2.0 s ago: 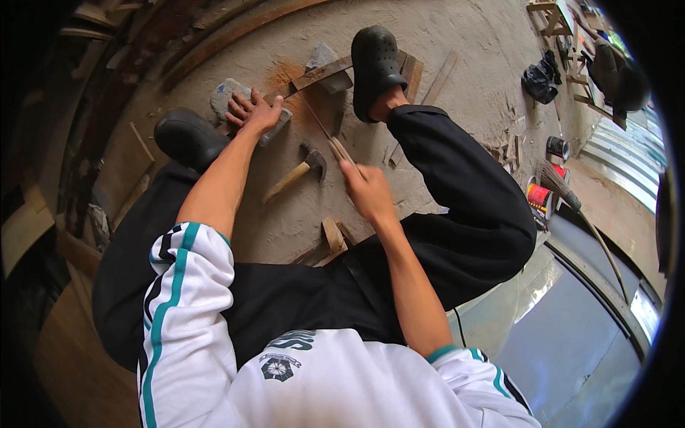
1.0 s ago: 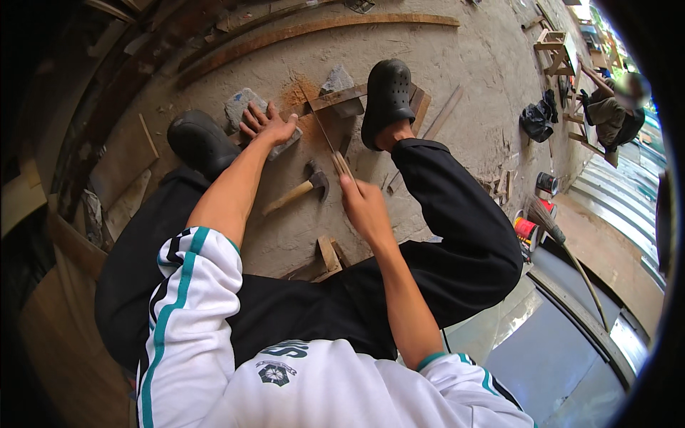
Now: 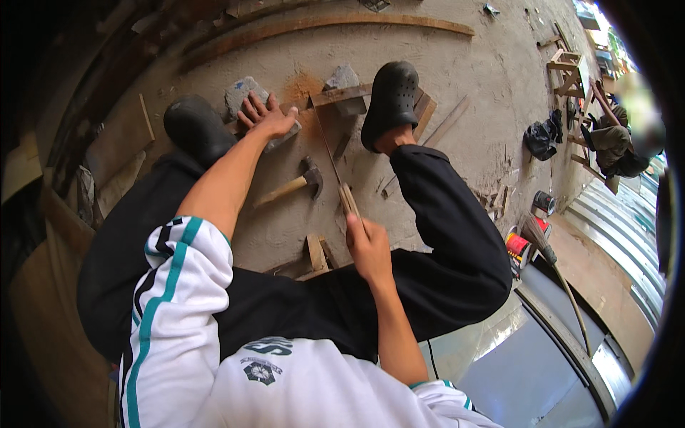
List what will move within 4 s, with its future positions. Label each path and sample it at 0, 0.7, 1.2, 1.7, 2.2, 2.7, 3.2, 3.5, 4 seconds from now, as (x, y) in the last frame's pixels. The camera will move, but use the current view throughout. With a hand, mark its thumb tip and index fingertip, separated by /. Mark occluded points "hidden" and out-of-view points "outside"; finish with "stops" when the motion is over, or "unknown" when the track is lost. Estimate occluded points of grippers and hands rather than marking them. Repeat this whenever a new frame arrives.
hand saw with wooden handle: (337, 177) (339, 171) (340, 182) (337, 169) (339, 157) (334, 153) (337, 169) (331, 156) (336, 157)
right hand: (348, 211)/(349, 233) (350, 201)/(352, 224) (353, 209)/(354, 234) (354, 207)/(355, 234) (354, 195)/(354, 220) (346, 191)/(346, 212) (345, 196)/(344, 214) (342, 183)/(342, 201) (340, 180)/(343, 199)

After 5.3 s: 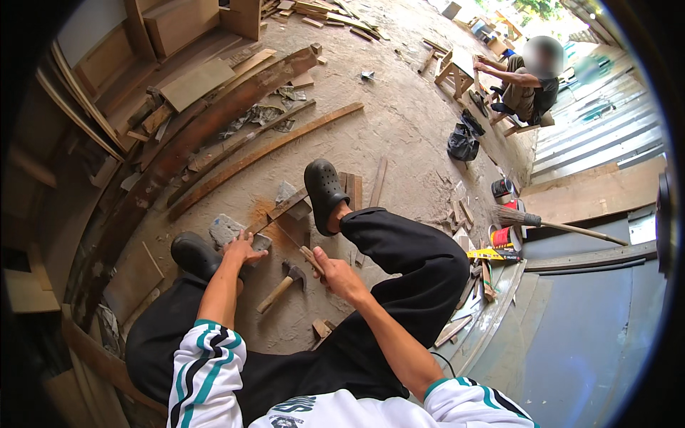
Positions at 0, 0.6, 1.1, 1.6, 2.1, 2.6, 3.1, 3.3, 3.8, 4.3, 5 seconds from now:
hand saw with wooden handle: (300, 247) (304, 248) (301, 250) (297, 242) (295, 241) (290, 237) (291, 241) (310, 259) (303, 253) (304, 258) (294, 241)
right hand: (316, 250)/(320, 280) (325, 260)/(333, 284) (318, 261)/(326, 286) (311, 254)/(318, 277) (311, 252)/(319, 273) (309, 253)/(316, 275) (308, 255)/(317, 278) (329, 270)/(337, 292) (317, 268)/(326, 287) (314, 273)/(324, 294) (304, 251)/(307, 266)

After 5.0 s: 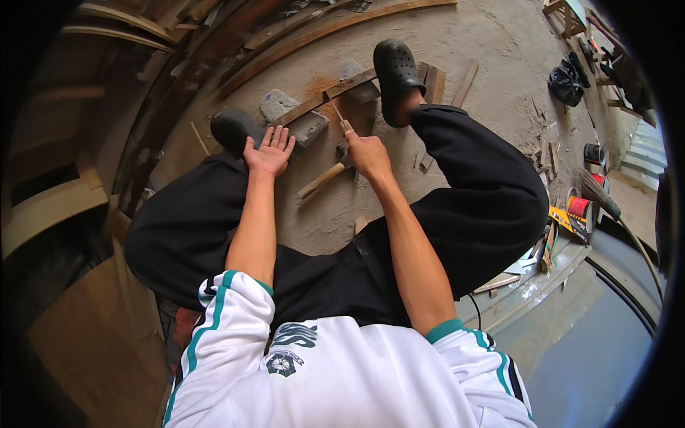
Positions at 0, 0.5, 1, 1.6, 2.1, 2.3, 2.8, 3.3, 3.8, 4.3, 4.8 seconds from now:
hand saw with wooden handle: (342, 121) (344, 127) (343, 132) (350, 132) (344, 116) (347, 133) (355, 146) (352, 134) (347, 118) (342, 115) (345, 123)
left hand: (250, 136)/(273, 125) (264, 109)/(276, 113) (307, 142)/(299, 117) (310, 144)/(299, 119) (314, 143)/(303, 117) unknown
right hand: (352, 133)/(355, 152) (353, 146)/(358, 167) (356, 149)/(363, 176) (365, 149)/(369, 176) (357, 133)/(360, 161) (362, 147)/(364, 177) (369, 159)/(371, 188) (368, 155)/(372, 185) (361, 141)/(367, 167) (358, 133)/(362, 160) (359, 141)/(366, 169)

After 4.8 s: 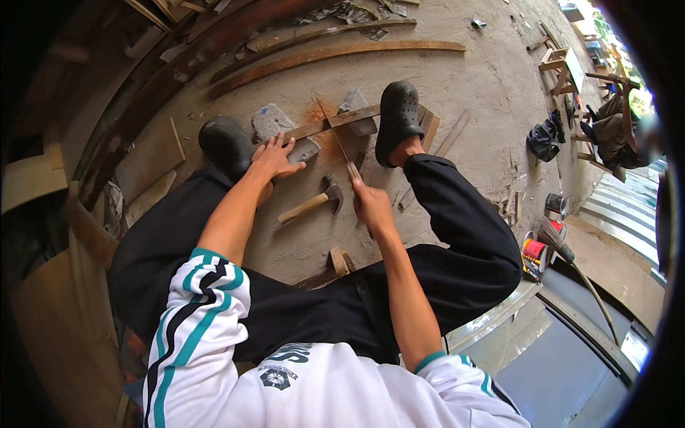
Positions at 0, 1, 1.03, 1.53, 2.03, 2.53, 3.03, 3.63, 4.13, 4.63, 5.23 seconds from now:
hand saw with wooden handle: (348, 160) (355, 182) (355, 190) (354, 174) (348, 153) (339, 140) (344, 147) (428, 185) (402, 192) (366, 181) (370, 182)
right hand: (360, 183)/(359, 210) (365, 195)/(364, 221) (366, 198)/(366, 224) (364, 194)/(365, 220) (360, 179)/(360, 203) (349, 163)/(348, 185) (347, 163)/(350, 186) (425, 242)/(416, 244) (389, 234)/(394, 238) (375, 217)/(377, 221) (386, 220)/(386, 225)

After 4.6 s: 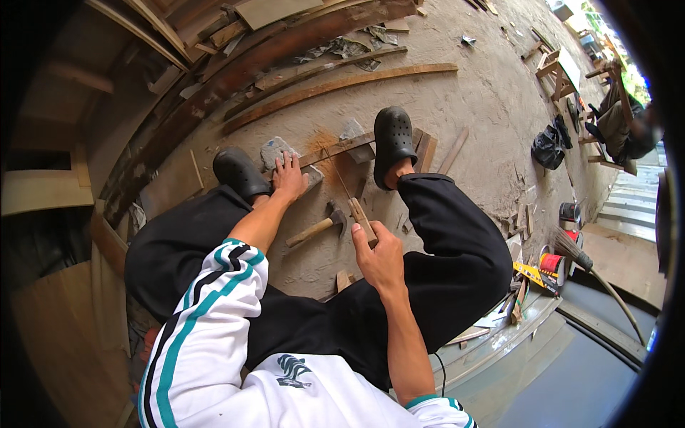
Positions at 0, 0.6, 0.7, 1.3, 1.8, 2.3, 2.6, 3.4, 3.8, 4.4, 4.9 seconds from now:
hand saw with wooden handle: (349, 196) (354, 197) (353, 197) (342, 189) (341, 170) (349, 177) (338, 184) (338, 182) (341, 173) (340, 175) (341, 182)
left hand: (305, 177)/(294, 153) (294, 164)/(293, 167) (294, 165)/(294, 167) (299, 167)/(299, 169) (302, 169)/(301, 171) (297, 173)/(298, 169) (297, 196)/(299, 160) (307, 192)/(299, 158) stops
right hand: (357, 227)/(364, 233) (370, 231)/(373, 238) (371, 231)/(373, 239) (355, 214)/(364, 226) (354, 191)/(359, 202) (361, 195)/(377, 189) (338, 210)/(344, 199) (339, 187)/(348, 219) (341, 181)/(350, 208) (340, 198)/(349, 211) (347, 207)/(359, 222)

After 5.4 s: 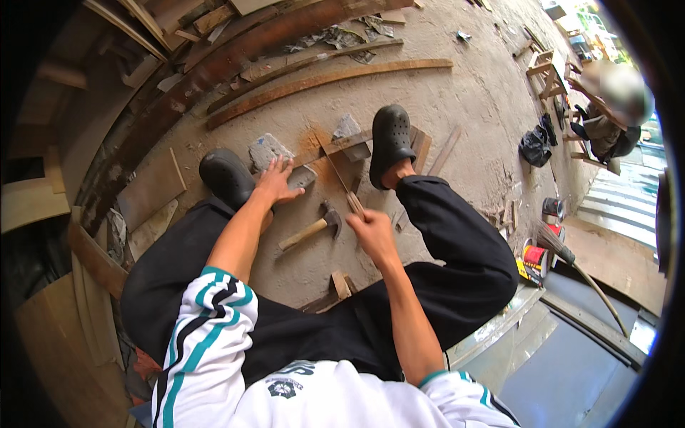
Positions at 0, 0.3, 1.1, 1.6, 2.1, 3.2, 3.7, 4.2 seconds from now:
hand saw with wooden handle: (346, 189) (346, 182) (358, 210) (343, 186) (342, 180) (348, 188) (354, 209) (358, 219)
right hand: (352, 219)/(363, 235) (352, 212)/(362, 227) (364, 237)/(377, 253) (347, 214)/(356, 227) (347, 209)/(358, 223) (349, 215)/(357, 229) (358, 238)/(367, 252) (360, 246)/(370, 261)

